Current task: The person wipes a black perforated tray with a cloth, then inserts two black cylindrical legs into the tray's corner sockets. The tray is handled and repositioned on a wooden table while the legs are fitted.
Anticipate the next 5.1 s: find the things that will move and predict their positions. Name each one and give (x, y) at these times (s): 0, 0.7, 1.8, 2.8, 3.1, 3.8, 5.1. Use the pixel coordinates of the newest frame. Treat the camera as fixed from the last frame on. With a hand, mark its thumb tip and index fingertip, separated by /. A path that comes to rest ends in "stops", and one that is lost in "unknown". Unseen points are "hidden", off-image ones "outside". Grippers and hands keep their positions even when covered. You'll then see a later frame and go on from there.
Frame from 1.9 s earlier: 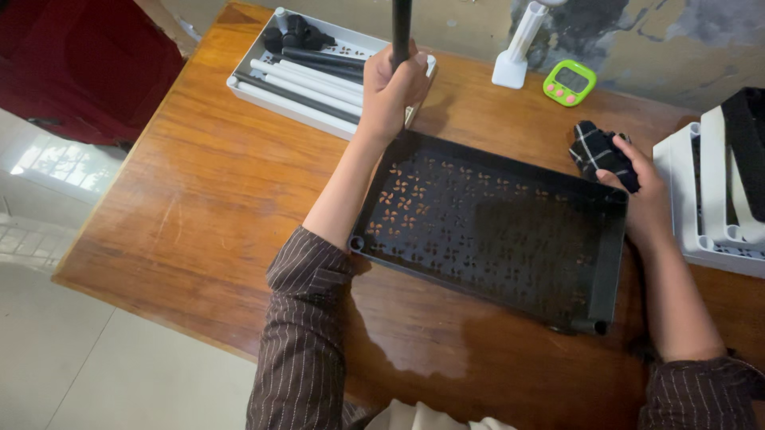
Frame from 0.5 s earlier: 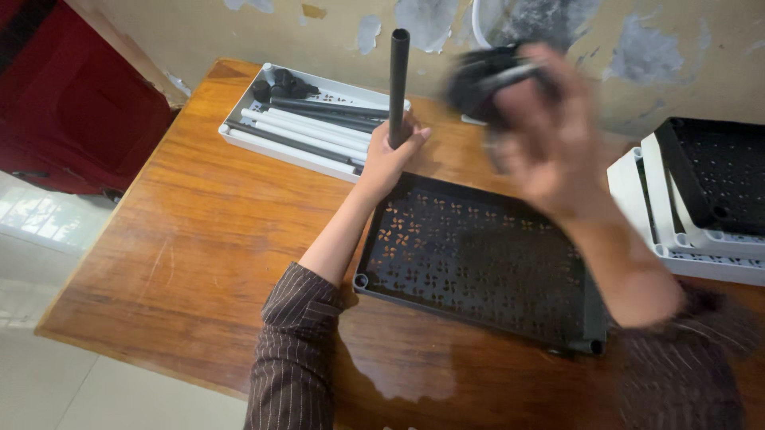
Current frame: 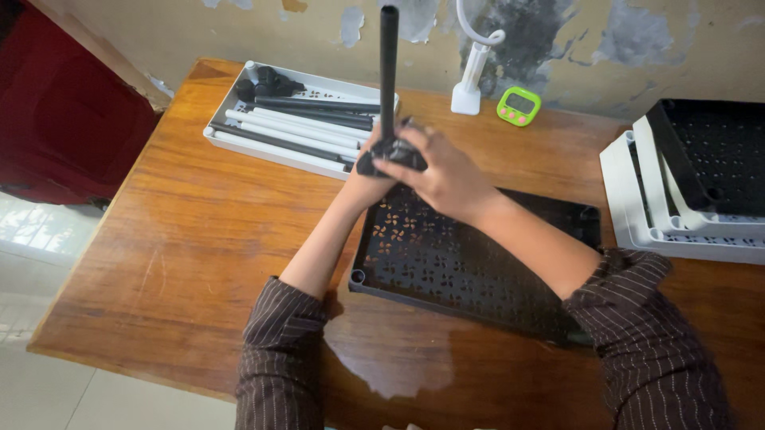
black perforated tray: (476, 263) (475, 273) (479, 281) (478, 274) (479, 282) stops
black checked cloth: (392, 153) (399, 143) (416, 139) (403, 166) (420, 122) (422, 121) (407, 89)
black cylindrical leg: (388, 84) (394, 89) (387, 120) (387, 96) (393, 117) (397, 118) (393, 134)
left hand: (414, 157)/(408, 125) (395, 181)/(406, 176) (397, 196)/(410, 177) (394, 189)/(404, 173) (400, 201)/(416, 182) (400, 203)/(418, 191) (401, 204)/(419, 191)
right hand: (405, 176)/(375, 165) (392, 162)/(368, 153) (418, 126)/(407, 87) (415, 185)/(392, 172) (419, 149)/(395, 137) (423, 153)/(390, 141) (413, 117)/(389, 92)

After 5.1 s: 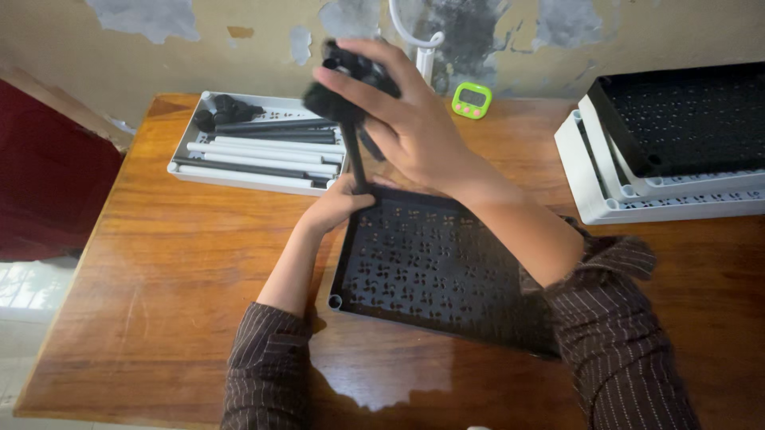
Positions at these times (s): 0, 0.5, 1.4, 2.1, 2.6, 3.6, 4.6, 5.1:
black perforated tray: (457, 265) (462, 260) (467, 224) (483, 218) stops
black checked cloth: (351, 88) (368, 166) (502, 283) (516, 238) (509, 239) (530, 215) (541, 130) (499, 184)
black cylindrical leg: (349, 134) (345, 119) (352, 86) (369, 82) stops
black cylindrical leg: (275, 124) (275, 124) (275, 124) (275, 124) (300, 109) (511, 185) (505, 177) (527, 179)
left hand: (373, 203)/(389, 188) (374, 199)/(376, 184) (377, 169)/(369, 161) (303, 143)/(291, 109) (300, 123)/(299, 112) (486, 220)/(503, 163) (460, 212)/(456, 196) (459, 223)/(443, 209)
right hand: (364, 115)/(331, 92) (381, 194)/(343, 190) (492, 297)/(470, 313) (499, 275)/(490, 248) (497, 263)/(477, 252) (526, 220)/(529, 152) (534, 148)/(537, 118) (486, 204)/(472, 180)

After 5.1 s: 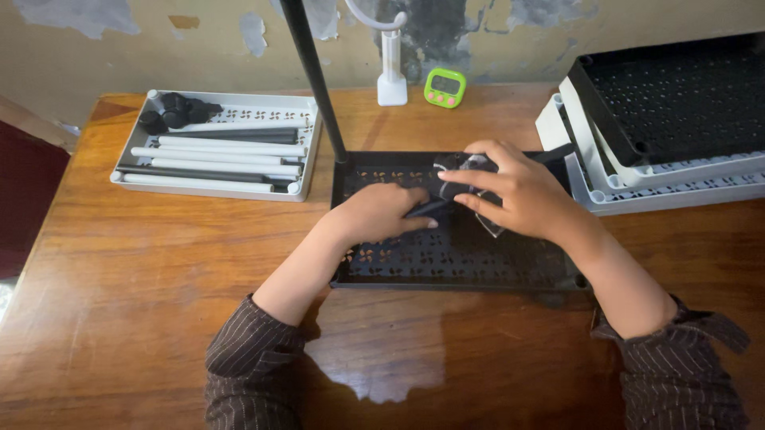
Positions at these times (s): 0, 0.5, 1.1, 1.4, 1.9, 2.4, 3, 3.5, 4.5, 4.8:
black checked cloth: (469, 183) (464, 184) (464, 185) (464, 185) (462, 183) (465, 173) (451, 185) (497, 136) (521, 123) (474, 155)
black cylindrical leg: (484, 184) (491, 183) (488, 184) (486, 186) (484, 184) (477, 177) (471, 166) (463, 172) (469, 168) (461, 169)
left hand: (431, 225)/(415, 211) outside outside outside (417, 224)/(409, 192) (417, 203)/(411, 187) (422, 208)/(413, 187) (420, 210)/(413, 190) (422, 215)/(413, 197) (421, 216)/(411, 196)
right hand: (457, 205)/(440, 180) (458, 204)/(444, 180) (458, 205)/(443, 179) (459, 205)/(444, 179) (458, 204)/(443, 178) (462, 196)/(448, 171) (457, 212)/(432, 203) (497, 160)/(476, 147) (513, 148)/(508, 137) (463, 187)/(454, 171)

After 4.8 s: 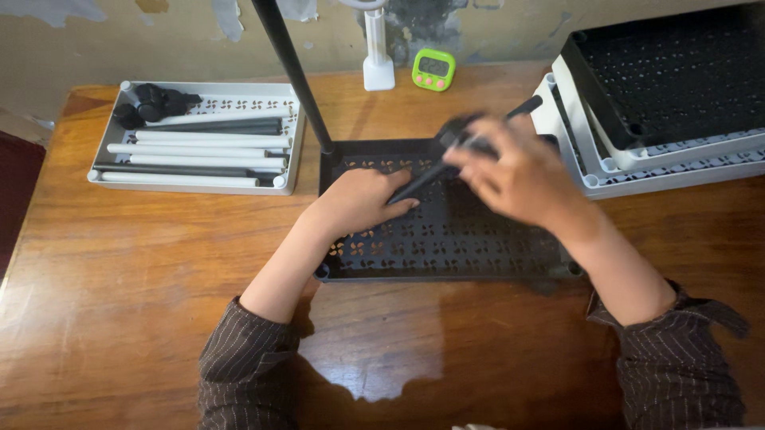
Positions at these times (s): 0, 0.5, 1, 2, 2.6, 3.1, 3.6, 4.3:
black checked cloth: (467, 141) (505, 115) (502, 116) (465, 145) (486, 119) (458, 149) (483, 129) (475, 133)
left hand: (414, 205)/(403, 185) (414, 204)/(402, 186) (408, 206)/(396, 194) (406, 213)/(391, 205) (409, 212)/(396, 201) (405, 213)/(390, 203) stops
right hand: (457, 174)/(447, 159) (489, 143)/(492, 117) (495, 135)/(487, 110) (464, 174)/(449, 153) (478, 151)/(480, 130) (460, 189)/(445, 157) (480, 162)/(470, 132) (468, 166)/(461, 139)

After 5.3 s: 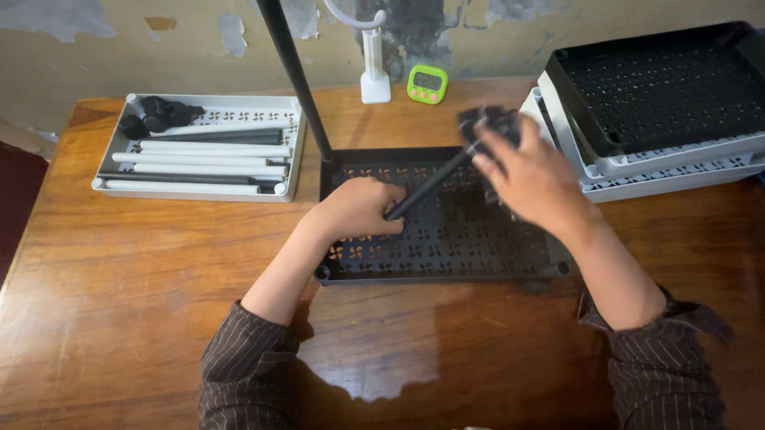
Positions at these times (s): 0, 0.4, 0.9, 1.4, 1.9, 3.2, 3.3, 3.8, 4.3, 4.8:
black checked cloth: (490, 129) (501, 130) (499, 121) (487, 141) (498, 158) (441, 195) (441, 196) (438, 196) (525, 190) (450, 180)
black cylindrical leg: (447, 168) (451, 168) (453, 172) (451, 181) (454, 190) (455, 194) (454, 194) (461, 183) (452, 183) (457, 178)
left hand: (398, 226)/(390, 214) (399, 226)/(390, 216) (399, 233)/(386, 222) (399, 233)/(386, 223) (396, 237)/(385, 225) (406, 226)/(408, 201) (402, 227)/(406, 205) (407, 210)/(409, 189) (412, 200)/(403, 179) (419, 190)/(397, 194)
right hand: (479, 164)/(478, 133) (495, 152)/(487, 122) (487, 144)/(489, 125) (476, 163)/(473, 145) (483, 173)/(492, 151) (454, 209)/(422, 201) (452, 211)/(440, 204) (428, 229)/(417, 186) (502, 182)/(491, 163) (451, 210)/(433, 176)

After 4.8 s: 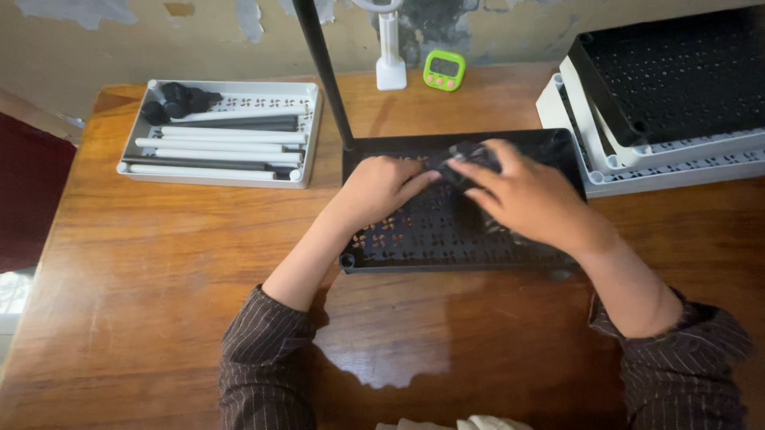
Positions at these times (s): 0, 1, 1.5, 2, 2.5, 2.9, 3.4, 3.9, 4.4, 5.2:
black checked cloth: (471, 167) (511, 178) (513, 182) (514, 182) (512, 183) (512, 181) (507, 180) (511, 178) stops
black cylindrical leg: (478, 165) (369, 139) (333, 157) (302, 158) (315, 178) (346, 217) (330, 194) (320, 197) (313, 216) (313, 216)
left hand: (439, 177)/(417, 181) (333, 110)/(340, 89) (326, 123)/(346, 94) (273, 130)/(334, 106) (289, 151)/(349, 170) (320, 212)/(373, 223) (347, 194)/(356, 207) (329, 201)/(350, 207) (316, 130)/(312, 139) (273, 134)/(282, 116)
right hand: (471, 198)/(454, 163) (496, 179)/(479, 152) (495, 181)/(488, 157) (500, 181)/(492, 157) (497, 182)/(485, 158) (495, 182)/(484, 157) (491, 180)/(479, 154) (495, 177)/(483, 152) (489, 175)/(479, 150) (488, 181)/(474, 157)

